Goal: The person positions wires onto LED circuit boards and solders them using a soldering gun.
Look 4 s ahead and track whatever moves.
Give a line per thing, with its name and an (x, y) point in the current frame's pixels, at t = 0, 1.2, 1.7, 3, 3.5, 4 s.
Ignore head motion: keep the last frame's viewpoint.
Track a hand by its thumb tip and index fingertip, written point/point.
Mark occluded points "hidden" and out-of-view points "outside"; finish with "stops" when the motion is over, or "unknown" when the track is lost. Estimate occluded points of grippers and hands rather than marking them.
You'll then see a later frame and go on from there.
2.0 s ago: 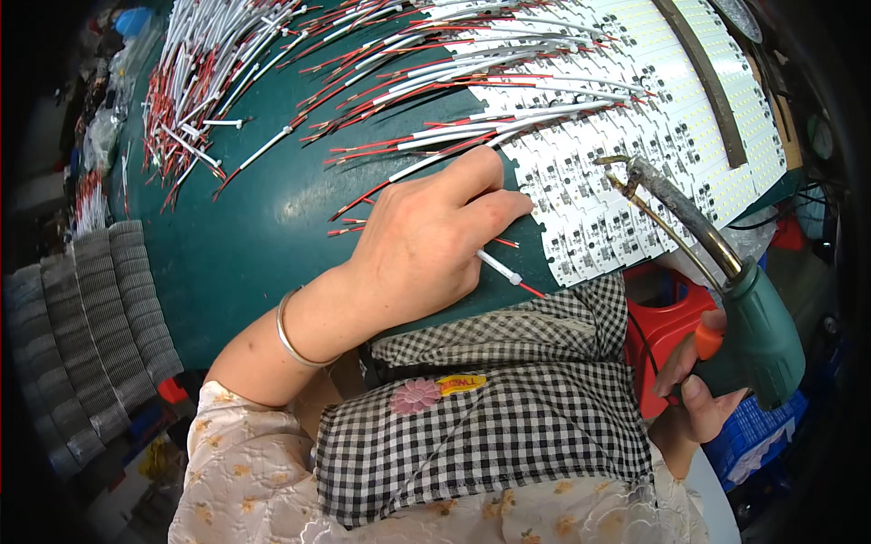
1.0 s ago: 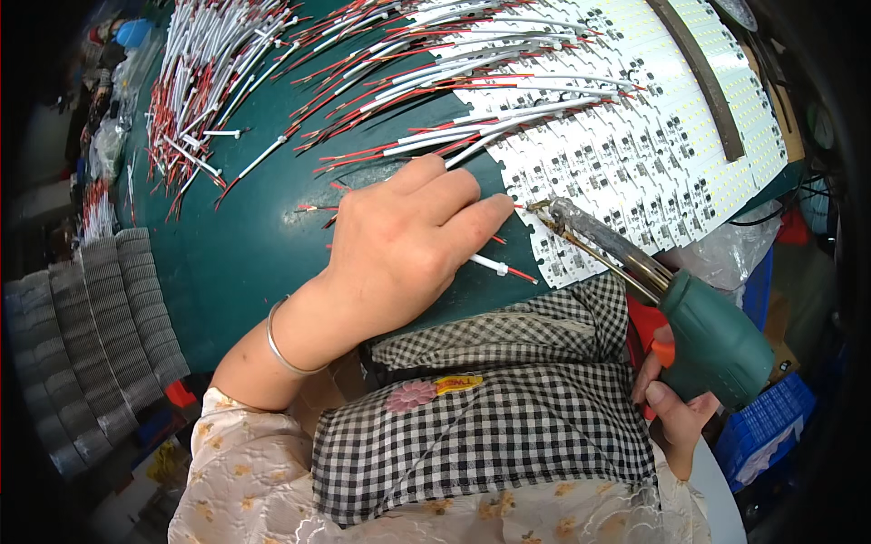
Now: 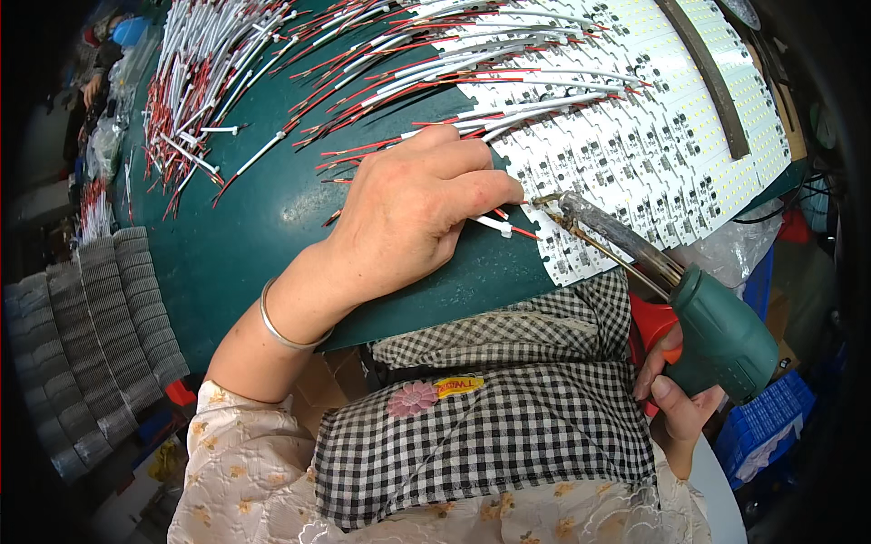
green soldering gun: (710, 316) (705, 313) (743, 295) (765, 290) (756, 295) (748, 285)
small bunch of red and white wires: (463, 215) (475, 220) (477, 222) (469, 195) (487, 211) (492, 209)
left hand: (451, 199)/(506, 193) (460, 203)/(507, 193) (472, 204)/(507, 195) (451, 189)/(503, 131) (473, 200)/(528, 183) (476, 203)/(526, 183)
right hand: (656, 375)/(674, 327) (648, 374)/(669, 319) (686, 370)/(693, 295) (712, 369)/(717, 290) (704, 372)/(710, 294) (693, 368)/(703, 289)

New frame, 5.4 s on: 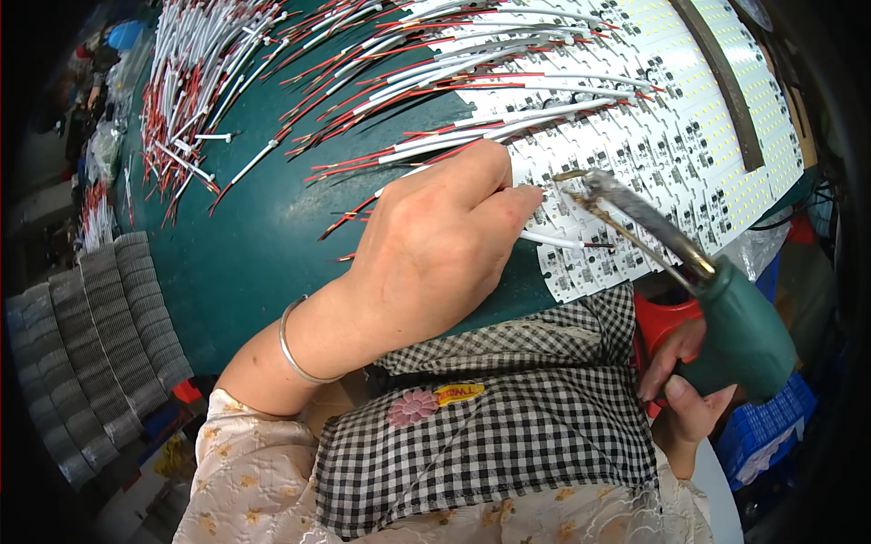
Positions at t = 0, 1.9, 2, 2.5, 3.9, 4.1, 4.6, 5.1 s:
green soldering gun: (735, 316) (734, 333) (728, 334) (715, 343) (765, 329) (764, 325) (766, 316) (763, 315)
small bunch of red and white wires: hidden (493, 219) (494, 221) (493, 226) (460, 205) (464, 204) (456, 207) (468, 205)
right hand: (674, 376)/(689, 333) (674, 400)/(697, 333) (663, 398)/(687, 338) (649, 402)/(671, 343) (700, 401)/(716, 320) (701, 395)/(719, 318) (705, 391)/(722, 314) (707, 383)/(722, 313)

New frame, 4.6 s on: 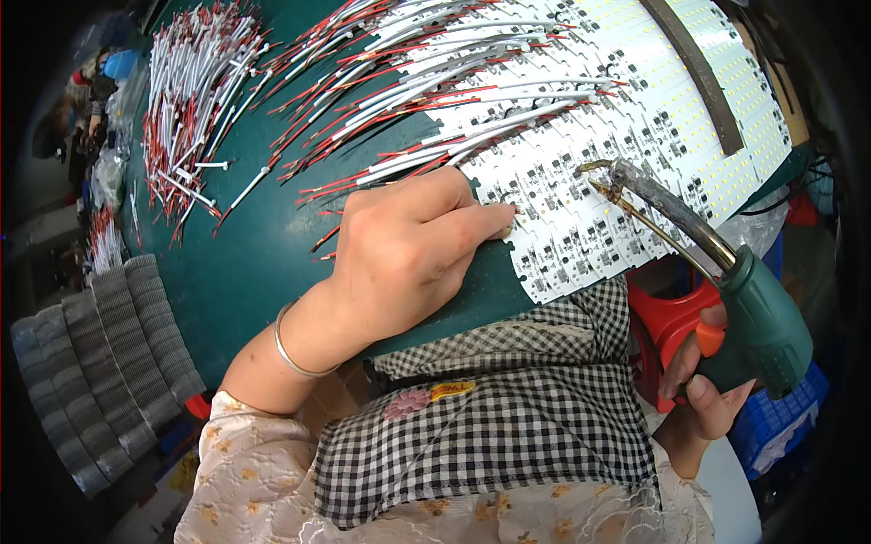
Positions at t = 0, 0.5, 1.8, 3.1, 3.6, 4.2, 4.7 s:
green soldering gun: (757, 302) (754, 301) (728, 302) (730, 328) (709, 344) (759, 330) (823, 250)
small bunch of red and white wires: (429, 218) (437, 215) (429, 213) (430, 208) (429, 212) (426, 207) (425, 237)
left hand: (477, 228)/(502, 208) (498, 202)/(528, 187) (494, 206)/(513, 191) (523, 214)/(533, 196) (519, 214)/(533, 201) (513, 213)/(537, 201) (321, 174)/(322, 161)
right hand: (694, 382)/(711, 303) (695, 374)/(712, 302) (667, 366)/(682, 320) (660, 399)/(689, 330) (640, 395)/(674, 339) (687, 392)/(714, 311) (765, 334)/(799, 264)

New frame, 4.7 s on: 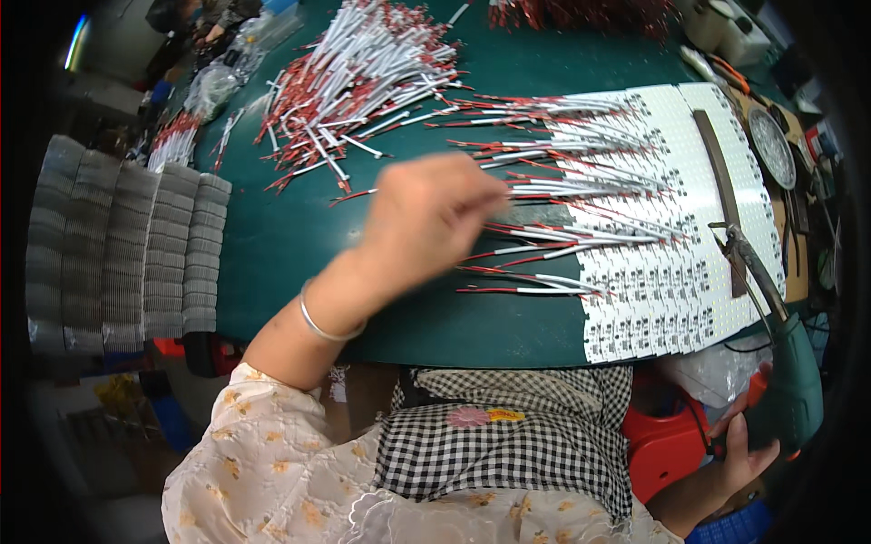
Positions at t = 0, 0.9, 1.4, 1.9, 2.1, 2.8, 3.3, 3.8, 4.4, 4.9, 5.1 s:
green soldering gun: (789, 360) (763, 337) (760, 342) (758, 340) (759, 340) (786, 320) (747, 253) (738, 241) (783, 289) (772, 375) (760, 403)
large handful of red and white wires: hidden (310, 131) (322, 118) (295, 90) (263, 81) (308, 99) (561, 168) (574, 268) (369, 162) (536, 234) (574, 310)
left hand: (485, 203)/(495, 195) (316, 157)/(337, 120) (346, 133)/(342, 116) (299, 89)/(295, 73) (268, 73)/(259, 61) (318, 73)/(320, 72) (603, 182)/(590, 152) (565, 263)/(593, 230) (390, 144)/(375, 128) (529, 228)/(577, 197) (580, 294)/(618, 277)
right hand: (734, 417)/(768, 372) (716, 391)/(741, 344) (713, 394)/(735, 350) (714, 388)/(736, 346) (715, 390)/(738, 347) (728, 367)/(752, 318) (668, 304)/(700, 247) (641, 308)/(695, 244) (717, 336)/(744, 284) (720, 425)/(738, 365) (714, 451)/(731, 393)

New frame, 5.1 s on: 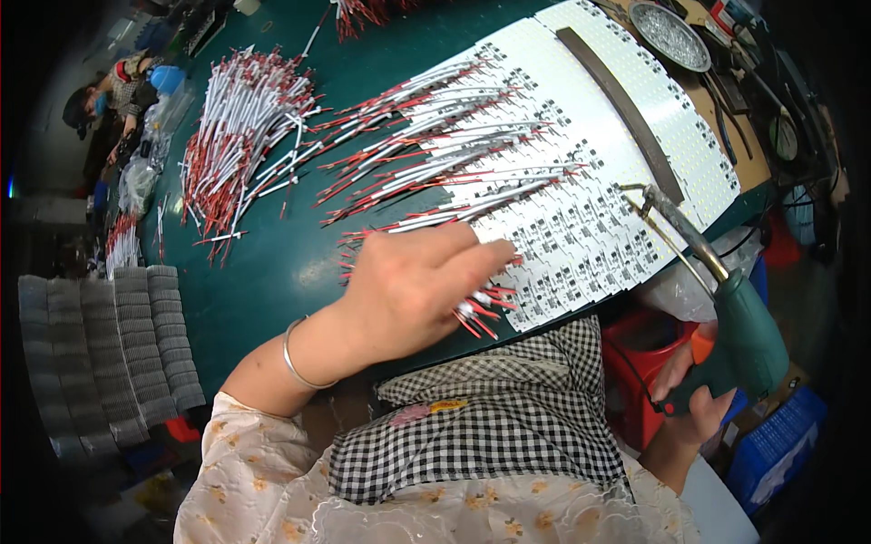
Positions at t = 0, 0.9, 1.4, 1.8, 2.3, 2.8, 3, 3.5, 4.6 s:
green soldering gun: (742, 320) (690, 325) (692, 320) (682, 324) (711, 326) (699, 348) (692, 347) (680, 361) (723, 330)
large handful of red and white wires: (460, 296) (494, 292) (498, 297) (497, 296) (498, 294) (490, 299) (492, 299) (498, 301) (512, 258)
left hand: (473, 276)/(504, 246) (498, 268)/(516, 242) (501, 267)/(518, 242) (500, 268)/(519, 242) (498, 268)/(518, 240) (500, 279)/(523, 251) (499, 282)/(525, 250) (503, 282)/(531, 249) (502, 248)/(547, 223)
right hand: (699, 390)/(704, 317) (652, 388)/(653, 329) (646, 379)/(654, 342) (640, 376)/(647, 349) (667, 390)/(672, 334) (654, 403)/(661, 357) (644, 404)/(654, 364) (630, 411)/(650, 368) (676, 397)/(681, 335)

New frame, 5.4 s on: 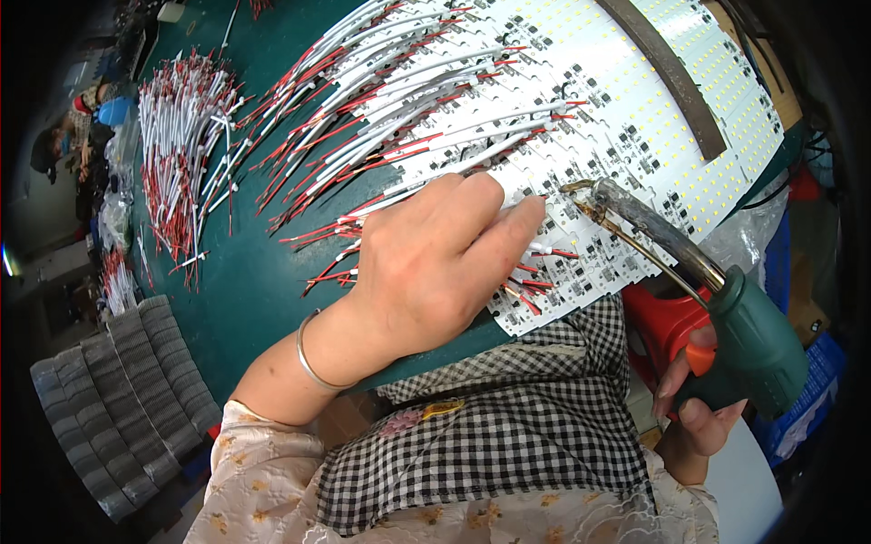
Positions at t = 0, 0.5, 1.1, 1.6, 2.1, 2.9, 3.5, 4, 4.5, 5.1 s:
green soldering gun: (746, 321) (745, 316) (767, 313) (750, 342) (732, 349) (811, 363) (783, 322) (770, 324) (759, 313) (752, 317)
large handful of red and white wires: (497, 265) (502, 267) (505, 268) (496, 275) (498, 286) (510, 281) (502, 234) (509, 248) (508, 248) (511, 255)
left hand: (494, 244)/(525, 208) (500, 251)/(536, 205) (498, 246)/(542, 200) (501, 243)/(551, 211) (509, 262)/(546, 214) (505, 269)/(553, 216) (499, 214)/(553, 175) (500, 230)/(555, 191) (506, 234)/(558, 189) (497, 237)/(560, 185)
right hand: (691, 400)/(704, 324) (680, 397)/(692, 333) (704, 396)/(713, 324) (690, 410)/(704, 347) (669, 414)/(685, 353) (740, 410)/(779, 336) (717, 408)/(729, 324) (705, 404)/(720, 321) (697, 397)/(719, 313) (682, 398)/(703, 333)

